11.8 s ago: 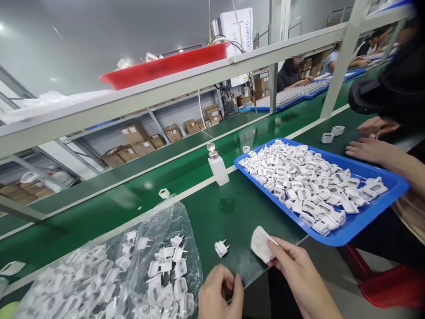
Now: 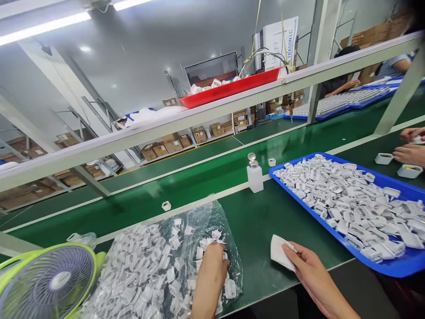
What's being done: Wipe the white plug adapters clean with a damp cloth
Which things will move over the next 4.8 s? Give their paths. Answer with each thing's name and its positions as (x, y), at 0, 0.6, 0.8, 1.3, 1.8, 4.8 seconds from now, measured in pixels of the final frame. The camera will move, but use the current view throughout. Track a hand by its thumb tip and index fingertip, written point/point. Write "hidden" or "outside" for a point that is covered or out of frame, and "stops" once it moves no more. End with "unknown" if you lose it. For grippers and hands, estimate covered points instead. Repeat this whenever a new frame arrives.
white cloth: (282, 252) (289, 247) (295, 242) (275, 265) (268, 253) outside
white plug adapter: hidden (272, 251) (271, 255) (266, 256) hidden outside
left hand: (224, 262)/(227, 250) (268, 255)/(270, 245) (265, 260)/(267, 244) (259, 261)/(271, 250) (263, 262)/(273, 247) outside/(262, 316)
right hand: (282, 244)/(274, 244) (293, 241)/(280, 239) (296, 250)/(285, 238) (283, 284)/(263, 262) (268, 254)/(265, 268) outside/(266, 315)

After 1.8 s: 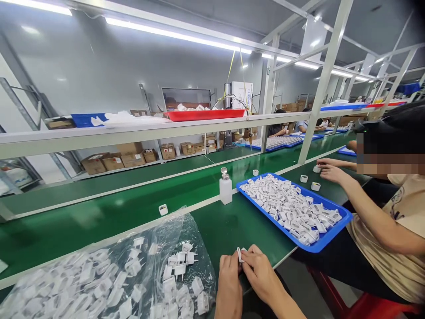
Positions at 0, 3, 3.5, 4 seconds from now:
white cloth: (240, 255) (249, 299) (245, 298) (259, 294)
white plug adapter: hidden (236, 306) (241, 309) (246, 312)
left hand: (235, 267)/(243, 252) (242, 318)/(239, 303) unknown
right hand: (240, 255)/(237, 271) (252, 302)/(242, 301) outside/(242, 300) (263, 314)/(252, 291)

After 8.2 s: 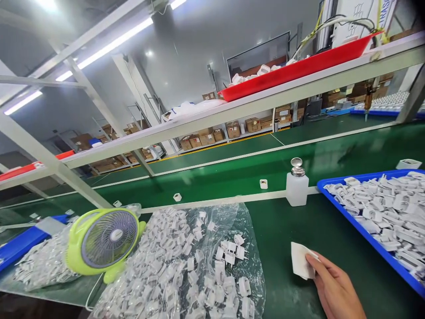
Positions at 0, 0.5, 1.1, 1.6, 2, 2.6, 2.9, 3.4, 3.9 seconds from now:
white cloth: (302, 261) (303, 259) (306, 249) (385, 246) (411, 220) outside outside outside (414, 269)
plastic pump bottle with metal cap: (297, 185) (297, 185) (297, 185) (301, 175) (354, 186) (376, 192) (381, 194) (393, 209) (318, 189)
right hand: (307, 255)/(300, 249) (303, 254)/(296, 248) (313, 245)/(300, 243) (398, 241)/(375, 239) outside/(411, 210) outside outside outside outside/(419, 258)

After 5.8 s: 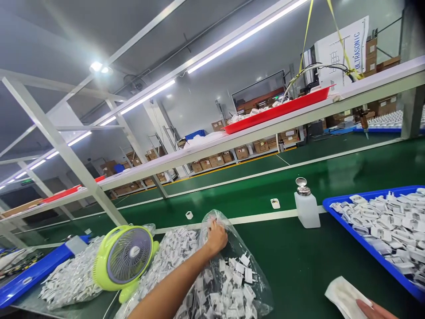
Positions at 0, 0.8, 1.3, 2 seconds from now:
white cloth: hidden hidden (347, 295) (369, 296)
white plug adapter: hidden hidden (272, 264) outside

